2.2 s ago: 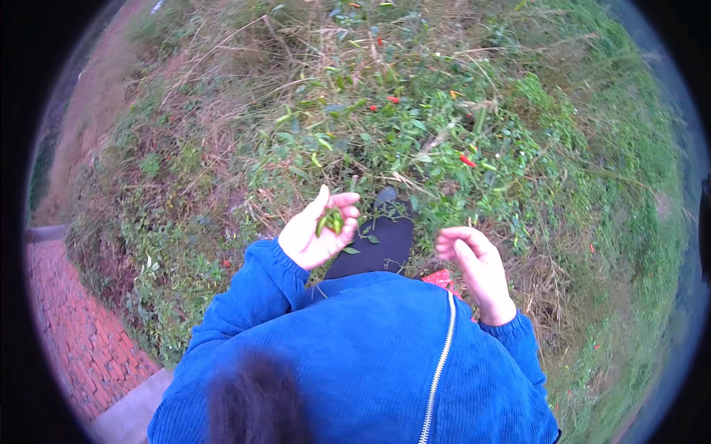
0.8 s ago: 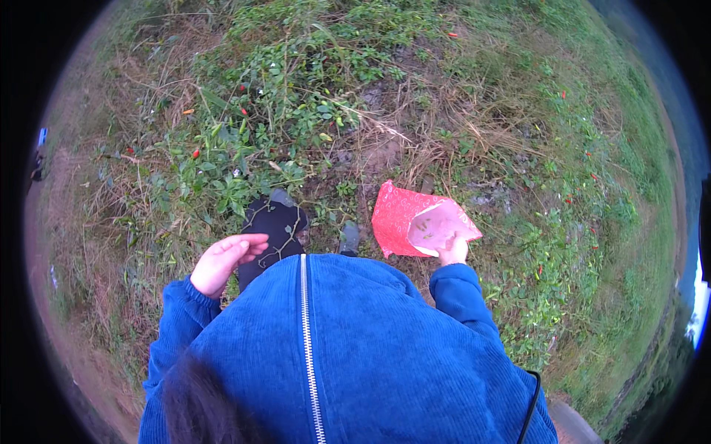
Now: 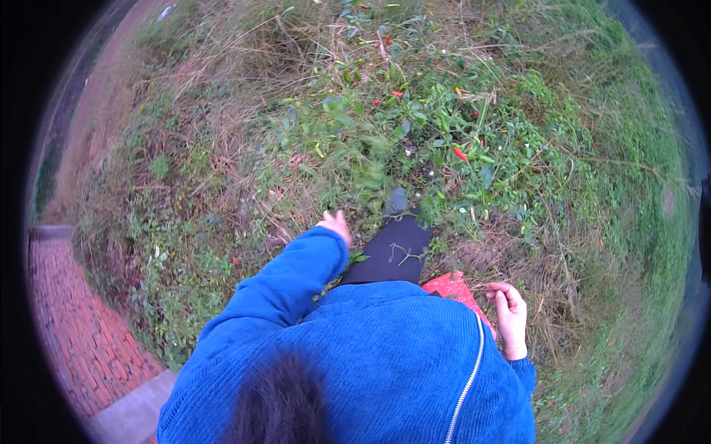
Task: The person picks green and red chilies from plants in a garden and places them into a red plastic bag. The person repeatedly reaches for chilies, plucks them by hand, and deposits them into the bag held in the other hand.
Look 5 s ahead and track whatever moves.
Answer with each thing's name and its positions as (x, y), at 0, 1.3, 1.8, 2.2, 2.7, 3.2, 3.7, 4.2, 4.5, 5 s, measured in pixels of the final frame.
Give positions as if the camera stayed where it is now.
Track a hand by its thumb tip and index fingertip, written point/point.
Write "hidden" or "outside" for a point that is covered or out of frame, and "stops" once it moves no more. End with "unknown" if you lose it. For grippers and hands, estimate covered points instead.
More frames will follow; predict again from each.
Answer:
leafy chili plant branch: (361, 178) (343, 158) (357, 176) (363, 185) (352, 191) (350, 175) (346, 179) (353, 186) (341, 179) (350, 187)
left hand: (340, 229)/(341, 211) (250, 156)/(251, 153) (338, 154)/(339, 137) (342, 154)/(347, 146) (332, 162)/(338, 160) (338, 167)/(345, 164) (341, 172)/(341, 170) (345, 172)/(351, 171) (351, 180)/(356, 173) (361, 187)/(364, 182)
right hand: (498, 293)/(493, 287) (387, 185)/(380, 178) (359, 138)/(360, 144) (369, 160)/(367, 162) (373, 171)/(369, 168) (378, 170)/(374, 165) (375, 171)/(374, 171) (368, 167)/(369, 167) (374, 185)/(371, 190) (378, 188)/(370, 190)

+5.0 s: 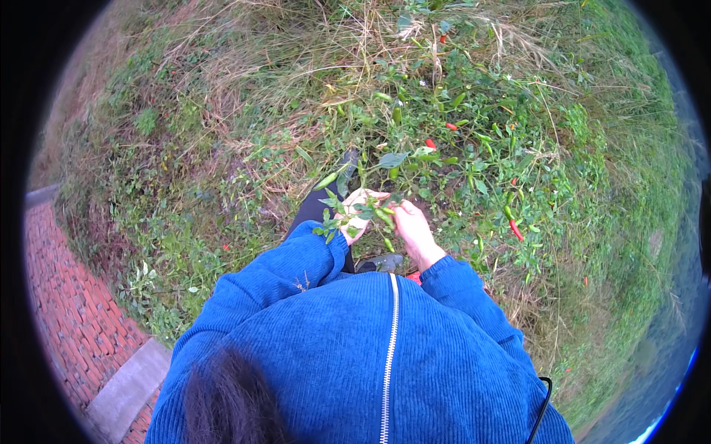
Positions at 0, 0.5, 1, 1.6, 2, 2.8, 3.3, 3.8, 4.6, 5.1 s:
leafy chili plant branch: (361, 194) (355, 190) (358, 202) (372, 193) (372, 183) (369, 195) (376, 199) (387, 197) (380, 213) (371, 160)
handful of green chilies: (386, 218) (390, 230) (403, 230) (418, 230) (423, 232) (399, 246) (402, 236) (427, 235) (402, 272) (395, 241)
left hand: (376, 202)/(379, 195) (378, 205)/(383, 205) (380, 200)/(380, 202) (394, 227)/(400, 218) (388, 219)/(391, 211) (382, 193)/(386, 196) (377, 206)/(386, 211) (379, 215)/(381, 223) (380, 216)/(381, 224) (377, 219)/(374, 223)
right hand: (394, 208)/(385, 208) (388, 221)/(384, 224) (400, 239)/(398, 241) (402, 228)/(400, 238) (424, 221)/(414, 229) (398, 230)/(389, 235) (397, 241)/(396, 245) (417, 240)/(415, 242) (402, 271)/(405, 268) (389, 238)/(387, 244)

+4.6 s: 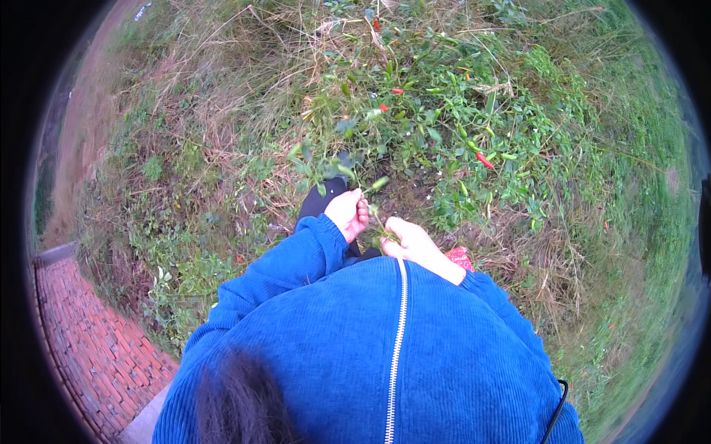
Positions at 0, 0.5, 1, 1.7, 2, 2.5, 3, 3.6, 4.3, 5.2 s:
leafy chili plant branch: (350, 178) (328, 131) (328, 131) (328, 131) (328, 131) (328, 131) (319, 127) (361, 168) (372, 182) (396, 183)
handful of green chilies: (391, 235) (380, 209) (392, 218) (412, 211) (402, 213) (440, 236) (448, 232) (398, 170) (405, 203) (431, 220)
left hand: (363, 191)/(365, 197) (363, 195)/(362, 201) (384, 221)/(378, 211) (388, 214)/(387, 204) (393, 229)/(380, 219) (372, 226)/(377, 210) (300, 140)/(312, 138) (373, 159)/(370, 166) (383, 180)/(382, 187) (405, 192)/(402, 196)
right hand: (388, 233)/(393, 231) (372, 206)/(373, 213) (386, 223)/(393, 220) (406, 209)/(401, 212) (390, 217)/(391, 221) (431, 238)/(426, 242) (440, 221)/(430, 228) (393, 156)/(390, 165) (392, 182)/(390, 193) (412, 221)/(409, 227)

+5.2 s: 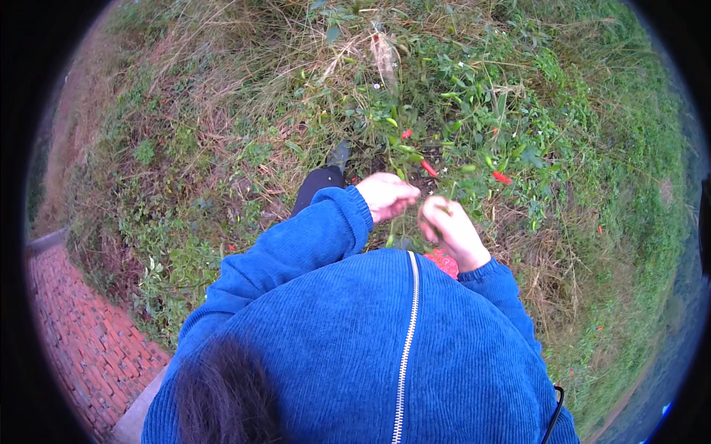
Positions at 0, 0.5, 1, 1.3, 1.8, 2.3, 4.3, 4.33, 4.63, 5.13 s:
red plastic bag: (442, 263) (442, 263) (442, 263) (442, 263) (442, 263) (442, 263) (462, 290) (462, 290) (431, 257) (431, 257)
leafy chili plant branch: (405, 178) (404, 164) (404, 159) (405, 155) (403, 155) (406, 161) (372, 154) (373, 152) (380, 152) (384, 172)
handful of green chilies: (439, 216) (430, 197) (428, 205) (420, 210) (466, 212) (416, 207) hidden hidden hidden hidden
left hand: (411, 186)/(408, 190) (405, 163)/(397, 167) (397, 150)/(393, 158) (398, 152)/(397, 156) (388, 142)/(392, 151) (388, 151)/(392, 159) (355, 164)/(352, 138) (356, 163)/(353, 136) (368, 159)/(367, 141) (389, 178)/(391, 172)
right hand: (420, 217)/(416, 223) (410, 205)/(416, 198) (405, 214)/(407, 207) (397, 219)/(400, 218) (457, 194)/(457, 197) (396, 214)/(399, 210) (488, 327)/(487, 324) (488, 326)/(488, 324) (497, 278)/(498, 272) (396, 173)/(389, 181)

